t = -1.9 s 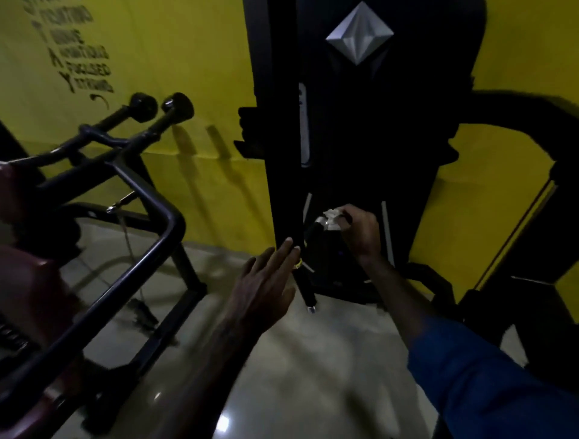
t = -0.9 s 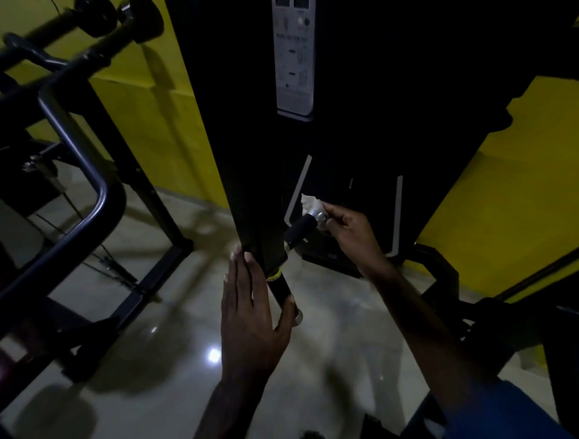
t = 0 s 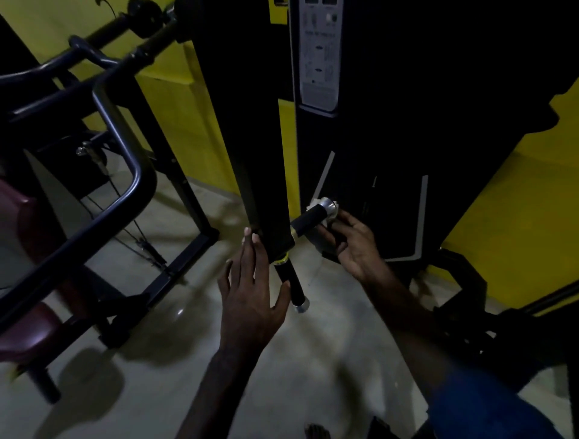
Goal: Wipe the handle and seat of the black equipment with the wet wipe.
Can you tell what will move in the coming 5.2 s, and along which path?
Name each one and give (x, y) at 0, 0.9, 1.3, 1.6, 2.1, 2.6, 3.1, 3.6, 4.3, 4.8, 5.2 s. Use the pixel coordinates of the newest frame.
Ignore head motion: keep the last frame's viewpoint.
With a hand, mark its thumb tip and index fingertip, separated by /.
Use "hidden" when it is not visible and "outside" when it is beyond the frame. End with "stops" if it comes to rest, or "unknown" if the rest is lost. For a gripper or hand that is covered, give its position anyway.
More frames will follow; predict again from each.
white wet wipe: (315, 205) (309, 205) (303, 211) (309, 211) (307, 223) (298, 246) (315, 205) (305, 213) (299, 219) (322, 216) (283, 266)
left hand: (285, 281)/(252, 238) (285, 283)/(249, 239) (285, 281)/(251, 238) (284, 284)/(250, 240) (289, 283)/(251, 240) (287, 283)/(250, 240) (285, 283)/(250, 240) (284, 284)/(249, 239) (285, 283)/(250, 238) (278, 289)/(250, 238) (262, 295)/(254, 245)
right hand: (329, 224)/(329, 209) (316, 216)/(307, 206) (303, 225)/(294, 214) (316, 221)/(312, 208) (304, 234)/(306, 228) (306, 238)/(303, 229) (321, 218)/(315, 212) (307, 206)/(297, 209) (322, 214)/(306, 211) (329, 224)/(326, 217) (291, 275)/(294, 262)

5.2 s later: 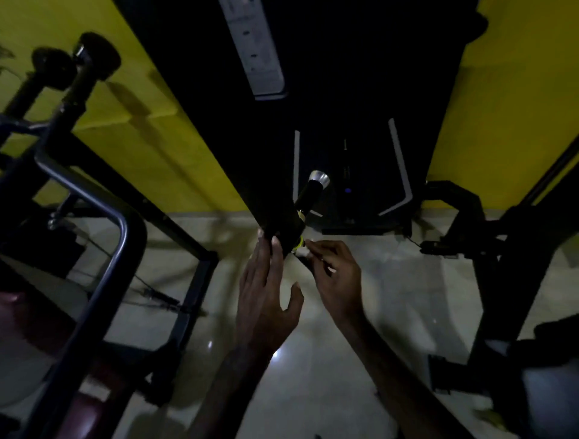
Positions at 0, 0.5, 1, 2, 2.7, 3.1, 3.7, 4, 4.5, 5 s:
white wet wipe: (302, 250) (322, 269) (316, 276) (307, 240) (323, 260) (326, 266) (303, 274) (302, 268) (324, 264) (330, 288)
left hand: (294, 284)/(269, 240) (289, 288)/(272, 241) (285, 287)/(271, 241) (284, 290)/(267, 241) (287, 297)/(264, 246) (292, 288)/(264, 244) (290, 282)/(265, 243) (290, 283)/(264, 244) (291, 283)/(266, 242) (284, 280)/(267, 242)
right hand: (313, 254)/(311, 241) (323, 265)/(321, 258) (315, 283)/(314, 284) (309, 240)/(304, 236) (322, 254)/(317, 257) (319, 259)/(321, 265) (306, 268)/(303, 278) (300, 255)/(295, 263) (325, 264)/(321, 266) (340, 293)/(336, 291)

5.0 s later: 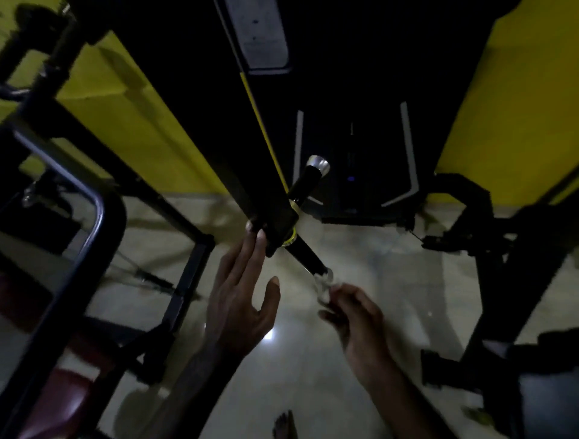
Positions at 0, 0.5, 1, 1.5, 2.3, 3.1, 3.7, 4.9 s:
white wet wipe: (324, 286) (294, 262) (322, 280) (330, 268) (319, 283) (321, 284) (166, 326) outside
left hand: (272, 276)/(255, 234) (259, 280)/(260, 239) (266, 288)/(262, 240) (269, 290)/(263, 241) (267, 289)/(261, 239) (268, 292)/(260, 239) (98, 322)/(103, 291) outside
right hand: (334, 292)/(330, 290) (301, 266)/(298, 259) (325, 287)/(329, 282) (331, 265)/(324, 265) (317, 291)/(316, 283) (328, 291)/(328, 284) (158, 336)/(163, 311) outside

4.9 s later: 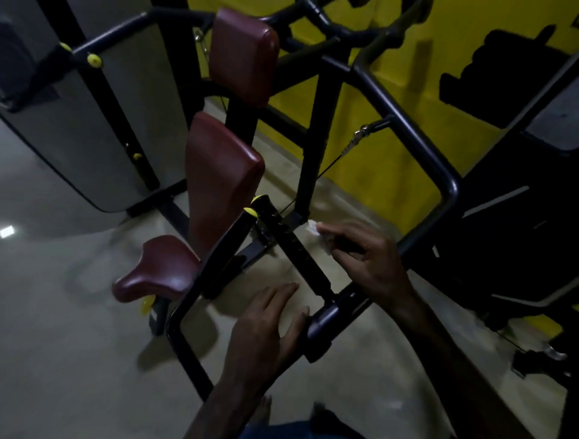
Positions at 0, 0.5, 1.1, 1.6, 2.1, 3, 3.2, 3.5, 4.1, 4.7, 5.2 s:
white wet wipe: (314, 228) (252, 198) (247, 203) (268, 219) (290, 245) (282, 228) (280, 213) (272, 222) (282, 260) (264, 243) (291, 278)
left hand: (304, 310)/(298, 287) (307, 288)/(291, 276) (317, 311)/(305, 307) (314, 313)/(307, 312) (314, 314)/(306, 315) (323, 322)/(301, 313) (323, 323)/(300, 312) (322, 322)/(300, 312) (327, 316)/(305, 311) (306, 325)/(295, 322) (307, 328)/(295, 323)
right hand: (327, 240)/(317, 221) (276, 190)/(254, 191) (271, 197)/(248, 199) (281, 219)/(264, 221) (297, 243)/(283, 246) (295, 231)/(283, 226) (290, 217)/(283, 213) (285, 223)/(267, 224) (293, 245)/(283, 258) (280, 228)/(266, 243) (309, 261)/(296, 271)

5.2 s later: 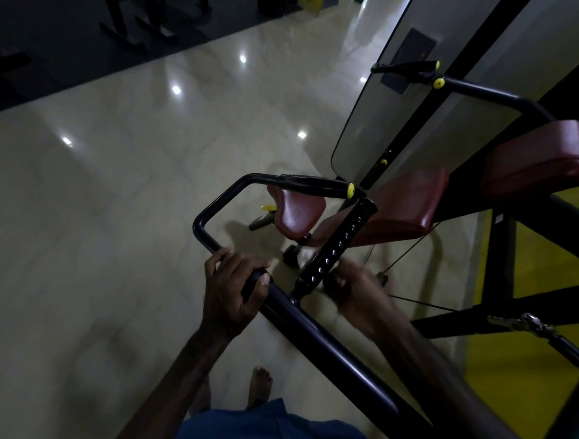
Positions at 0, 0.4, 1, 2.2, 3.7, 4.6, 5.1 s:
white wet wipe: (307, 256) (307, 272) hidden (356, 245) (350, 176) (275, 169) (303, 172)
left hand: (262, 270)/(266, 267) (261, 270)/(266, 265) (260, 270)/(264, 266) (257, 269)/(264, 265) (259, 182)/(271, 174) stops
right hand: (328, 270)/(315, 261) (314, 279)/(315, 272) (299, 281)/(295, 277) (350, 253)/(349, 249) (340, 197)/(352, 178) (286, 179)/(288, 173) (311, 188)/(314, 171)

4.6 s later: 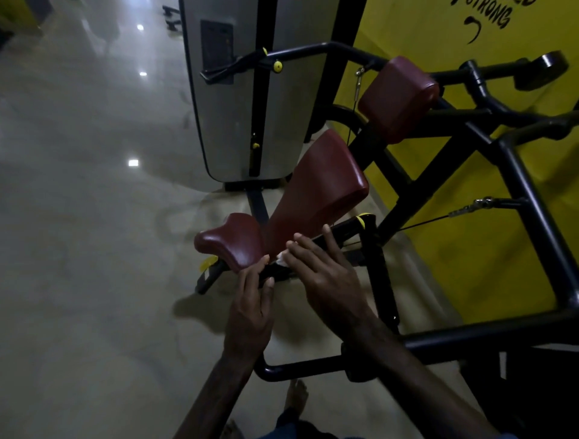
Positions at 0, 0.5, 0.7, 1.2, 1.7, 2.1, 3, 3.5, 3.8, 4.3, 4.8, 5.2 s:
white wet wipe: (283, 258) (311, 240) (291, 255) (336, 244) (363, 231) (280, 264) (308, 244) (327, 231) (351, 218) (362, 222) (311, 199) (265, 122)
left hand: (269, 279)/(267, 258) (268, 279)/(266, 258) (268, 279)/(267, 258) (267, 278)/(266, 257) (266, 278)/(264, 258) (267, 278)/(265, 259) (266, 277)/(265, 258) (266, 277)/(264, 257) (268, 278)/(265, 258) (270, 278)/(266, 258) (245, 235)/(240, 220) (177, 137)/(180, 127)
right hand: (309, 261)/(293, 250) (336, 250)/(319, 232) (301, 265)/(289, 254) (328, 255)/(334, 252) (357, 239)/(363, 232) (295, 271)/(283, 258) (311, 233)/(312, 236) (332, 232)/(326, 228) (360, 231)/(358, 219) (368, 227)/(364, 221) (311, 192)/(306, 186) (260, 111)/(261, 108)

